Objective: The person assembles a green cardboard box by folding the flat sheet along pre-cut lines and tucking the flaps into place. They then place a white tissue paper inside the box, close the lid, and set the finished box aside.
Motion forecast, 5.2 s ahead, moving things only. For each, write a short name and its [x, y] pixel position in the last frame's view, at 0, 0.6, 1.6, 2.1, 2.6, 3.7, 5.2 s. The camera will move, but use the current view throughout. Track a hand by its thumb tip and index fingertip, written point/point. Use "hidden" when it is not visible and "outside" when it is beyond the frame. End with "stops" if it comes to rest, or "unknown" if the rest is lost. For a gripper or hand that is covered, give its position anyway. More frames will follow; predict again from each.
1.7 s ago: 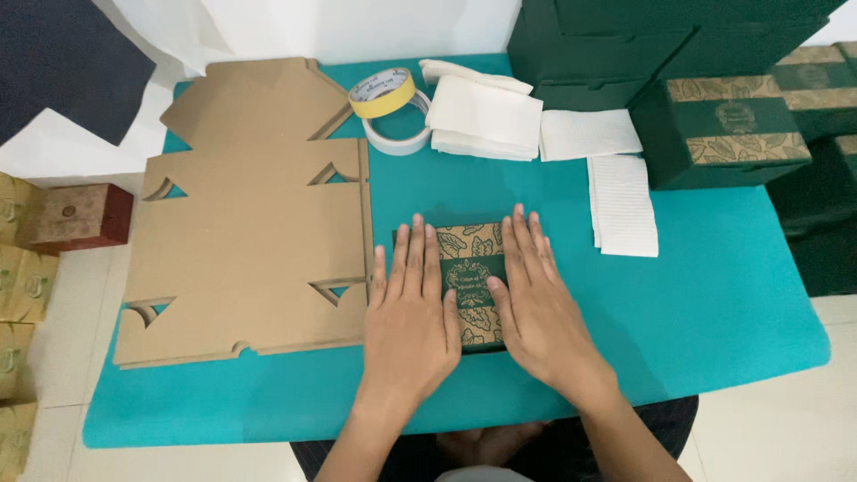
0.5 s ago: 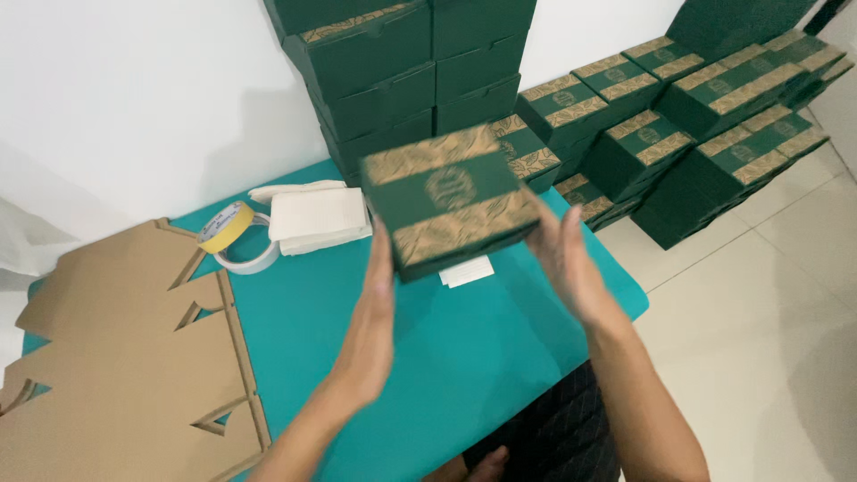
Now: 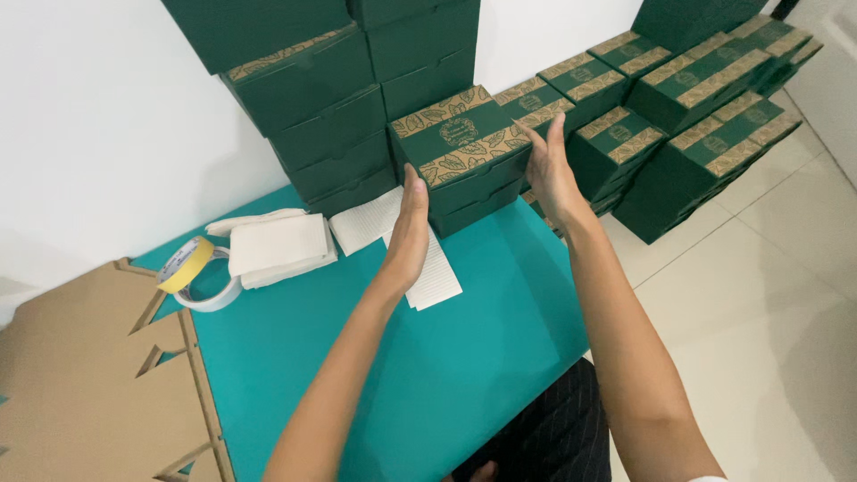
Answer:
green box with leaf-patterned lid: [462, 142] [462, 140] [277, 282] stops
flat die-cut cardboard sheet, brown and green: [87, 395] [87, 395] [87, 395] [87, 395] [78, 458] [93, 435] [115, 403]
left hand: [418, 178]/[406, 165] [424, 176]/[411, 164] outside/[322, 476] outside outside outside outside
right hand: [562, 113]/[516, 121] [555, 114]/[515, 120] [378, 249]/[377, 246] [238, 444]/[250, 428] [244, 432]/[248, 426] [241, 436]/[244, 425] [92, 389]/[63, 379]

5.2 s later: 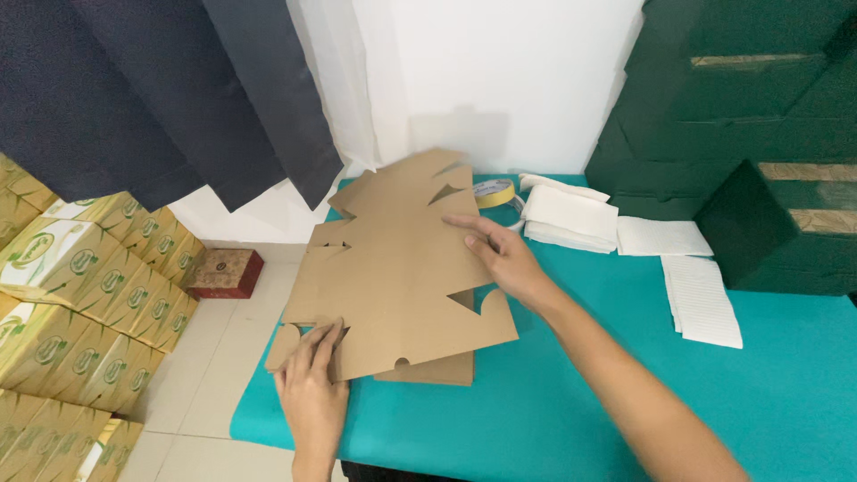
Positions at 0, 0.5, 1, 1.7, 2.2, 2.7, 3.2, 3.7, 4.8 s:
flat die-cut cardboard sheet, brown and green: [408, 261] [424, 253] [418, 250] [417, 266] [411, 266] [444, 256] [575, 356] [590, 365] [595, 308]
flat brown die-cut cardboard sheet: [328, 274] [322, 273] [320, 275] [342, 278] [329, 266] [367, 276] stops
left hand: [334, 380]/[341, 324] [346, 364]/[302, 323] [373, 362]/[305, 329] [331, 271]/[335, 250] [320, 272]/[332, 253] [338, 275]/[334, 255] [480, 422]/[489, 380] outside/[561, 476] [549, 244]/[532, 235]
right hand: [467, 234]/[446, 219] [501, 230]/[485, 206] [484, 230]/[469, 209] [485, 257]/[475, 234] [483, 257]/[471, 231] [516, 258]/[512, 226] [687, 399]/[673, 362] [693, 419]/[690, 377] [719, 307]/[694, 292]

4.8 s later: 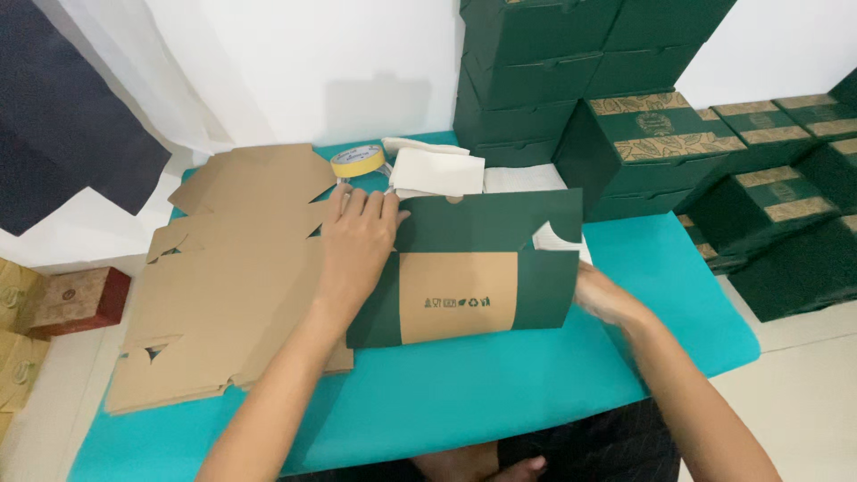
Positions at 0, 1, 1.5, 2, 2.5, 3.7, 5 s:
flat die-cut cardboard sheet, brown and green: [458, 270] [445, 278] [440, 278] [440, 277] [445, 275] [440, 257] [449, 293]
left hand: [406, 213]/[385, 207] [467, 397]/[431, 326] [455, 391]/[430, 325] [455, 386]/[432, 326] [445, 373]/[434, 325] [435, 373]/[442, 338] [435, 427]/[439, 399]
right hand: [572, 247]/[553, 235] [431, 388]/[425, 317] [486, 348]/[484, 289] [482, 315]/[487, 269] [477, 218]/[495, 195] [505, 233]/[525, 215] [499, 261]/[495, 231]

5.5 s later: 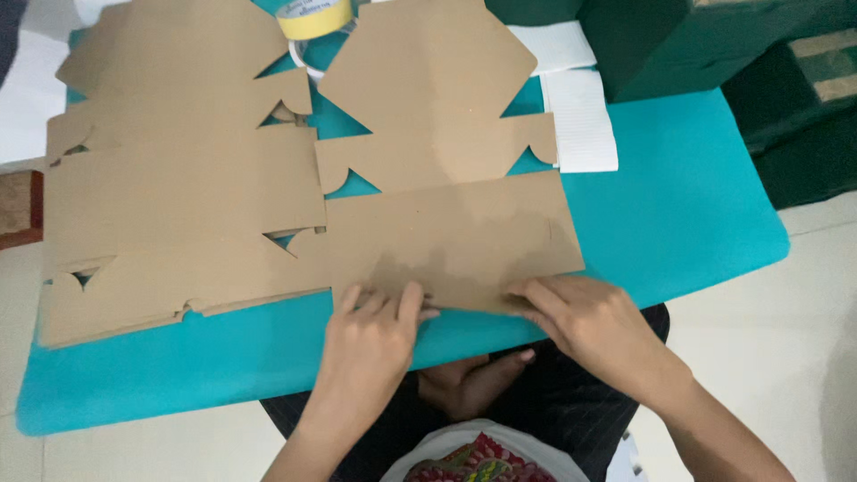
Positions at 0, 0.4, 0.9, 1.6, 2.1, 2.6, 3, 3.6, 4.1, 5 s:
flat die-cut cardboard sheet, brown and green: [442, 181] [438, 182] [440, 187] [441, 185] [444, 184] [449, 189] [445, 188] [448, 200] [444, 201] [448, 194]
left hand: [438, 304]/[413, 317] [425, 255]/[409, 227] [450, 328]/[448, 283] [416, 325]/[420, 284] [464, 289]/[443, 240] [497, 352]/[479, 322] [490, 349]/[479, 309] [523, 343]/[531, 297] [523, 338]/[526, 298] [503, 347]/[504, 317]
right hand: [518, 316]/[512, 293] [497, 254]/[506, 222] [484, 298]/[463, 278] [505, 300]/[490, 280] [528, 283]/[549, 234] [582, 300]/[577, 292] [635, 308]/[630, 274] [575, 321]/[634, 273] [547, 351]/[550, 305] [525, 338]/[520, 299]

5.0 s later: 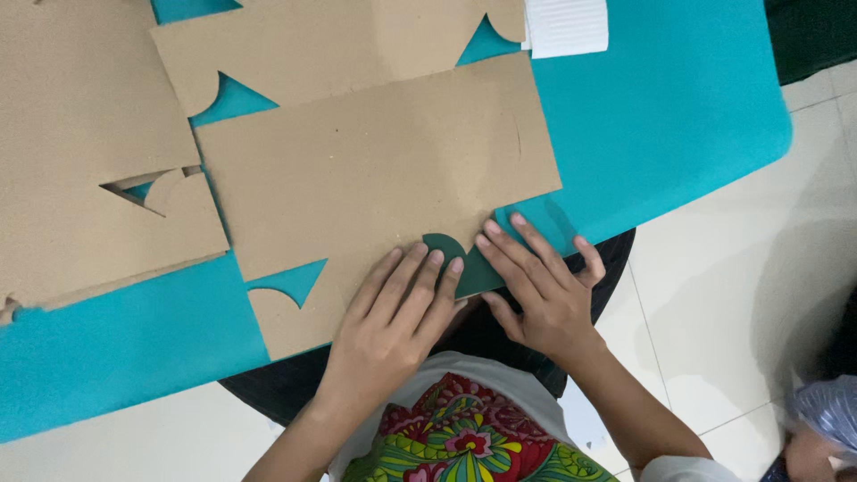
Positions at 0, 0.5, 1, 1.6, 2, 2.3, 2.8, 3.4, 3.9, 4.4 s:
left hand: [457, 305]/[458, 267] [462, 302]/[458, 272] [470, 315]/[461, 279] [321, 359]/[251, 322] [306, 370]/[269, 338] [332, 379]/[313, 321] [371, 333]/[355, 286] [375, 328]/[356, 285] [400, 327]/[353, 276] [354, 273]/[327, 291]
right hand: [485, 287]/[478, 239] [497, 299]/[493, 254] [488, 305]/[496, 256] [446, 325]/[433, 273] [416, 360]/[389, 312] [411, 362]/[385, 316] [439, 344]/[449, 275] [434, 349]/[407, 292] [440, 318]/[428, 253] [498, 232]/[506, 213]

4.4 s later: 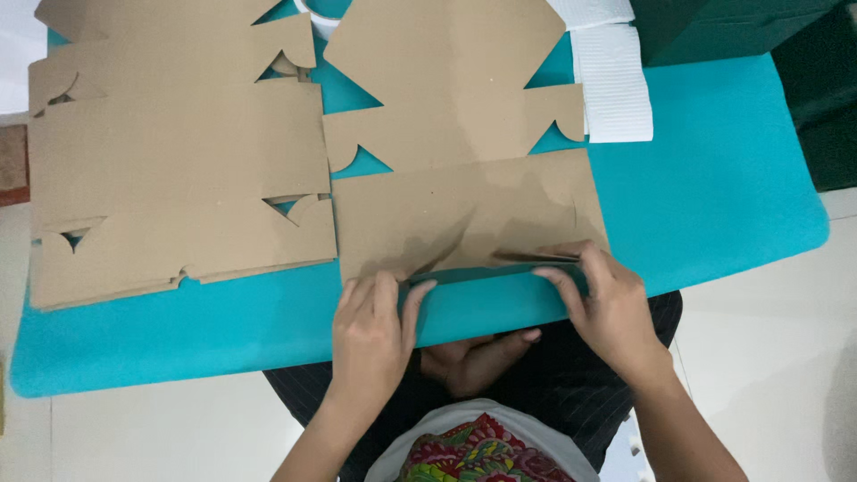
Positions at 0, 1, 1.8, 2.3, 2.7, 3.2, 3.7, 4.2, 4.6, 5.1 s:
left hand: [429, 286]/[407, 297] [438, 303]/[460, 260] [402, 293]/[453, 286] [524, 282]/[544, 287] [523, 349]/[566, 285] [539, 347]/[587, 293] [393, 368]/[439, 296] [582, 359]/[555, 250] [554, 341]/[551, 249] [570, 347]/[554, 253]
right hand: [547, 272]/[554, 257] [498, 292]/[499, 241] [597, 306]/[560, 293] [599, 232]/[621, 187] [602, 235]/[613, 187] [658, 231]/[664, 192] [569, 258]/[596, 213] [604, 239]/[613, 192] [643, 246]/[644, 216] [637, 179]/[581, 187]

